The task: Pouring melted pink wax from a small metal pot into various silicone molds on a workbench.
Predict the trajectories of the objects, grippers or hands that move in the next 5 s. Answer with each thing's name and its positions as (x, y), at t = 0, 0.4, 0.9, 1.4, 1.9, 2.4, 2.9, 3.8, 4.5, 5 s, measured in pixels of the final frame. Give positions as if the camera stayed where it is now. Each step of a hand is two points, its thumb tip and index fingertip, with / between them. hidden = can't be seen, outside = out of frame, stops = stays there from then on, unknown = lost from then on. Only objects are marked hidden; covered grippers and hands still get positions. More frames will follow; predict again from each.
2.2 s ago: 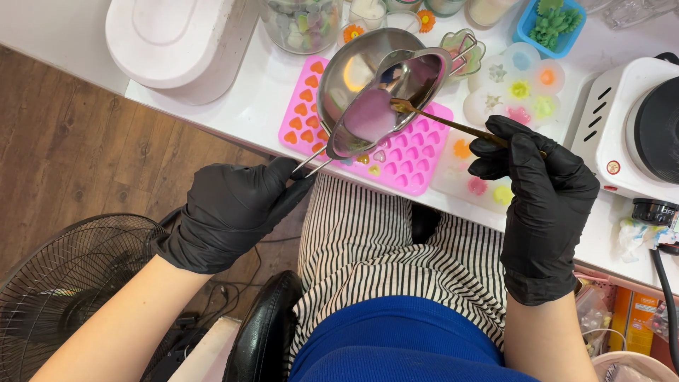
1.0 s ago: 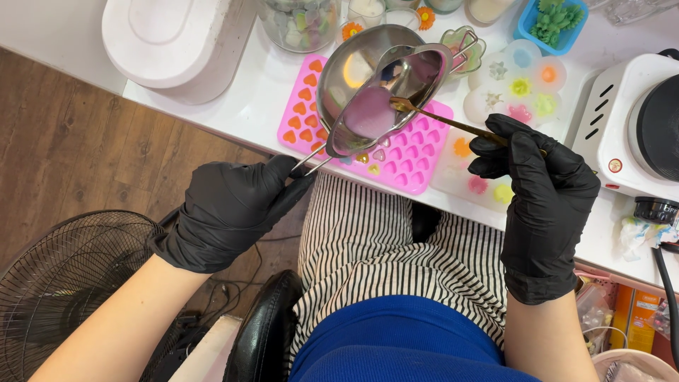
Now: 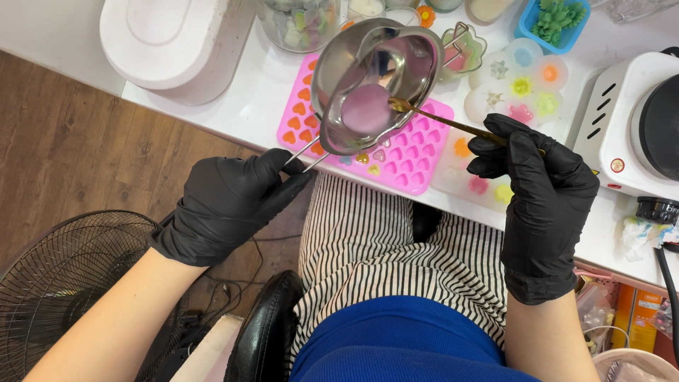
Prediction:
small steel melting pot: (375, 84) (374, 71) (378, 74) (381, 75) (383, 72) (384, 72) (384, 72) (385, 72) (383, 68) (389, 74)
right hand: (517, 138)/(499, 122) (519, 137)/(502, 119) (513, 137)/(497, 119) (511, 139)/(495, 120) (513, 139)/(498, 120) (513, 139)/(498, 120) (513, 139)/(497, 120) (514, 140)/(498, 122) (511, 142)/(495, 123) (498, 145)/(488, 126)

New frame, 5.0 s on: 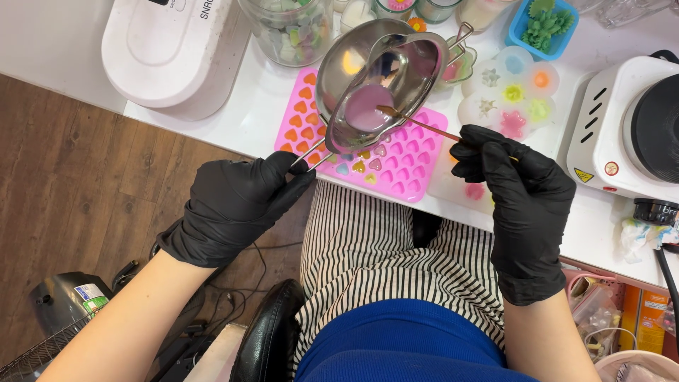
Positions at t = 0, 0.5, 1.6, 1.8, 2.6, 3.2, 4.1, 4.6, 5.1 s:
small steel melting pot: (378, 84) (377, 81) (361, 65) (361, 66) (363, 65) (370, 70) (375, 76) stops
long gold spoon: (445, 134) (444, 131) (447, 148) (446, 148) (447, 150) (454, 123) (444, 117) stops
right hand: (487, 150)/(476, 132) (493, 136)/(475, 120) (511, 157)/(488, 145) (508, 155)/(486, 145) (504, 160)/(487, 147) (526, 148)/(501, 130) (505, 141)/(483, 123) stops

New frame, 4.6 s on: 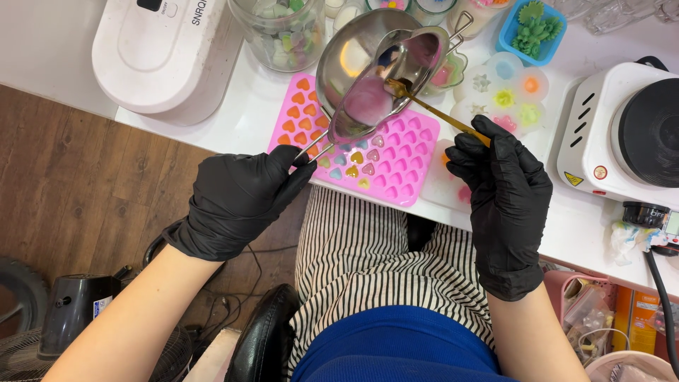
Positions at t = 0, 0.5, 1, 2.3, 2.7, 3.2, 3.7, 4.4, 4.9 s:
small steel melting pot: (379, 73) (380, 73) (380, 71) (372, 57) (376, 58) stops

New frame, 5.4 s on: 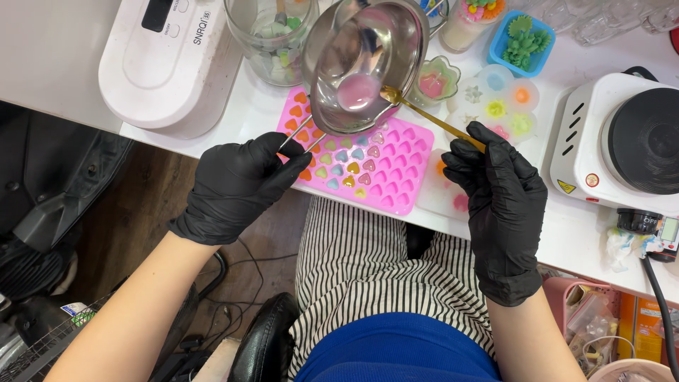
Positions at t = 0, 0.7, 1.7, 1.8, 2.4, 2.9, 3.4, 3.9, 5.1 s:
small steel melting pot: (366, 66) (365, 62) (364, 127) (365, 132) (371, 144) (372, 142) (468, 173) (677, 190) (652, 176)
long gold spoon: (437, 122) (474, 115) (459, 164) (456, 166) (444, 171) (447, 172) (571, 204) outside (666, 228)
left hand: (304, 162)/(292, 153) (303, 175)/(299, 165) (296, 228)/(284, 213) (297, 230)/(284, 217) (297, 237)/(289, 226) (299, 237)/(288, 225) (372, 264)/(365, 247) (538, 276)/(536, 258) (506, 280)/(514, 252)
right hand: (499, 147)/(476, 129) (558, 152)/(531, 130) (536, 194)/(513, 169) (533, 196)/(510, 170) (512, 195)/(489, 174) (516, 198)/(493, 177) outside/(653, 246) outside (677, 281)/outside

